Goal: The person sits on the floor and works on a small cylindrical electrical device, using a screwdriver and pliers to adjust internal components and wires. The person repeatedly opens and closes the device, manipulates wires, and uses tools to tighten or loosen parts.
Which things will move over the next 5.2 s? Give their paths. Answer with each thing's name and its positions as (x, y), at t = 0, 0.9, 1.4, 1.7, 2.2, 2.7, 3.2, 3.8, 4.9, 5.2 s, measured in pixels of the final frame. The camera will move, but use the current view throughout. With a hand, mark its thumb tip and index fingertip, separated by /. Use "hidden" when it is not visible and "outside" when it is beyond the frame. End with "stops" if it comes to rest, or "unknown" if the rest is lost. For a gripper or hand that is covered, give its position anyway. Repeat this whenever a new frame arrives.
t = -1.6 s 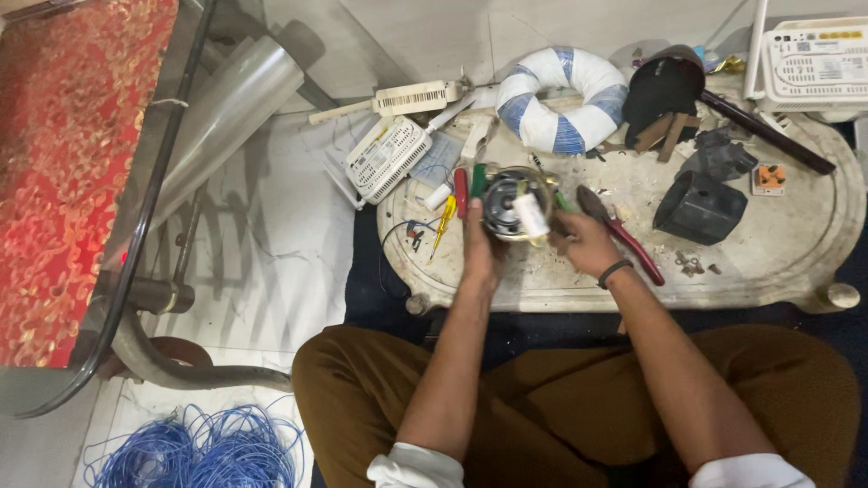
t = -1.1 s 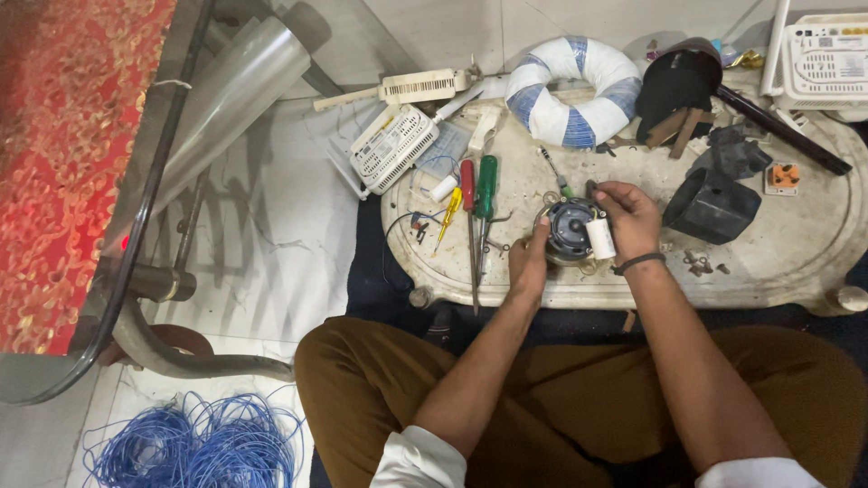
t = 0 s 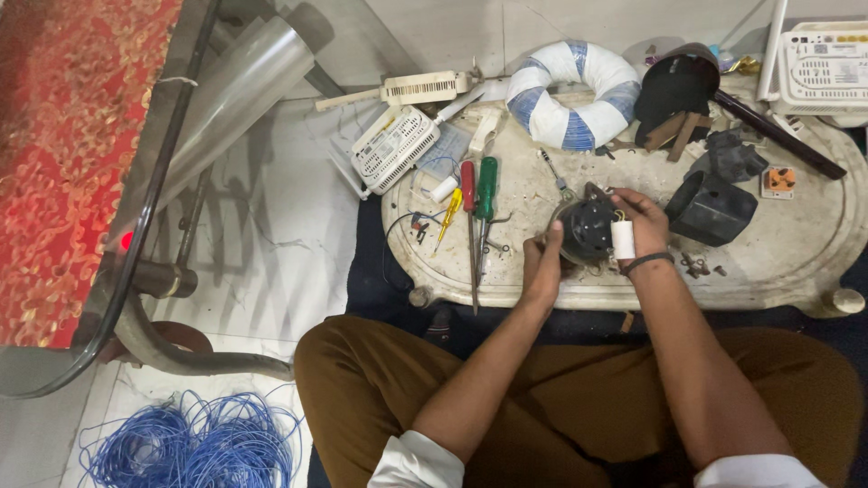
black cylindrical motor with white capacitor: (589, 229) (487, 201) (477, 197) (483, 201) (472, 195) (479, 196) (487, 198) (498, 203) (522, 215) (541, 226)
left hand: (554, 223)/(555, 238) (456, 192)/(474, 183) (441, 191)/(463, 184) (450, 193)/(468, 182) (437, 191)/(458, 185) (445, 190)/(462, 186) (458, 190)/(473, 184) (470, 193)/(483, 188) (503, 203)/(505, 202) (527, 211)/(527, 211)
right hand: (612, 196)/(615, 190) (541, 271)/(506, 258) (532, 266)/(504, 252) (509, 276)/(500, 262) (529, 278)/(509, 267) (555, 262)/(535, 237) (585, 244)/(586, 235) (618, 230)/(629, 202) (563, 232)/(564, 220) (583, 197)/(585, 187)

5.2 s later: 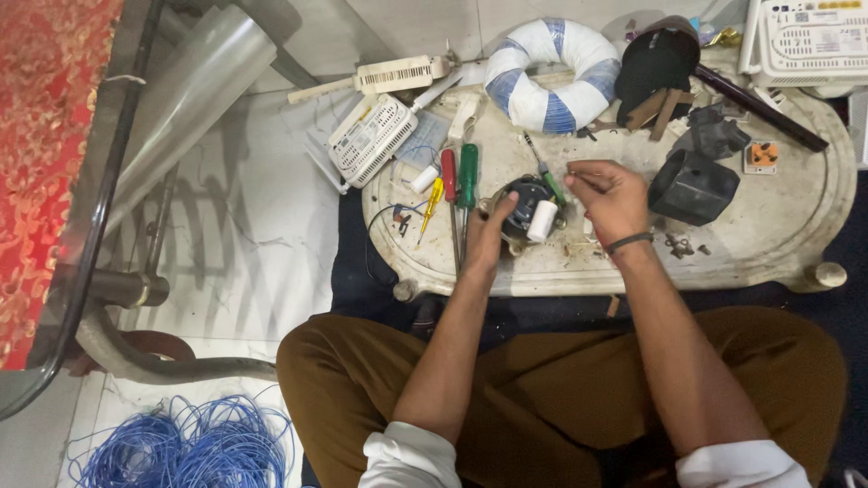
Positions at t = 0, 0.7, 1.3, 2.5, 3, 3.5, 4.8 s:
left hand: (511, 197)/(512, 196) (535, 204)/(513, 207) (543, 205)/(512, 207) (536, 209)/(499, 201) (545, 210)/(502, 199) stops
right hand: (568, 179)/(570, 169) (536, 203)/(532, 189) (544, 202)/(540, 191) (544, 199)/(545, 186) (545, 198)/(553, 191) stops

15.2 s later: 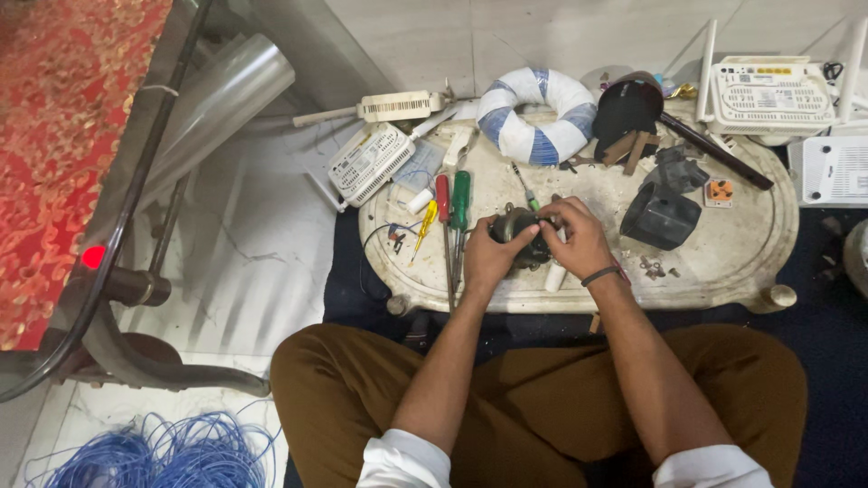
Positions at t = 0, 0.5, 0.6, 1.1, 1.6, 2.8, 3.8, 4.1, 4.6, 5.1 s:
black cylindrical motor with white capacitor: (525, 237) (524, 241) (523, 239) (520, 244) (516, 244) (512, 248) (534, 259) (548, 280) stops
left hand: (536, 231)/(499, 222) (537, 235)/(497, 221) (537, 235)/(498, 222) (538, 236)/(500, 221) (540, 239)/(501, 221) (540, 243)/(500, 215) (531, 263)/(499, 224) (521, 261)/(485, 222) (520, 255)/(488, 215) (526, 226)/(492, 185)
right hand: (543, 224)/(544, 212) (541, 223)/(546, 211) (542, 227)/(543, 215) (546, 225)/(546, 216) (542, 223)/(548, 224) (543, 225)/(549, 219) (543, 246)/(579, 193) (595, 203)/(623, 188) (578, 193)/(612, 170) (552, 197)/(569, 157)

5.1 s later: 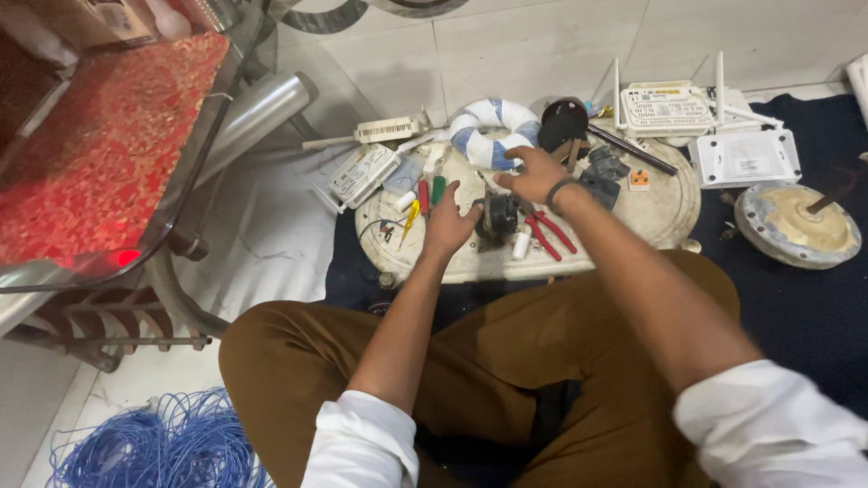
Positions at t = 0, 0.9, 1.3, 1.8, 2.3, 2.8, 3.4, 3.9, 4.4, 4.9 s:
black cylindrical motor with white capacitor: (496, 217) (496, 217) (496, 217) (496, 217) (537, 226) (539, 237) (527, 233) (518, 233) (506, 236) (504, 232)
left hand: (480, 206)/(454, 180) (504, 190)/(477, 156) (508, 186)/(488, 153) (513, 188)/(506, 162) (551, 235)/(507, 221) (550, 244)/(511, 237) (530, 232)/(519, 237) (504, 232)/(514, 236) (491, 236)/(494, 240) (485, 221)/(492, 230)
right hand: (496, 178)/(507, 156) (531, 178)/(542, 148) (533, 181)/(545, 157) (536, 190)/(550, 171) (551, 227)/(554, 217) (553, 241)/(549, 231) (531, 265)/(554, 232) (515, 268)/(546, 235) (505, 261)/(527, 230) (503, 261)/(530, 227)

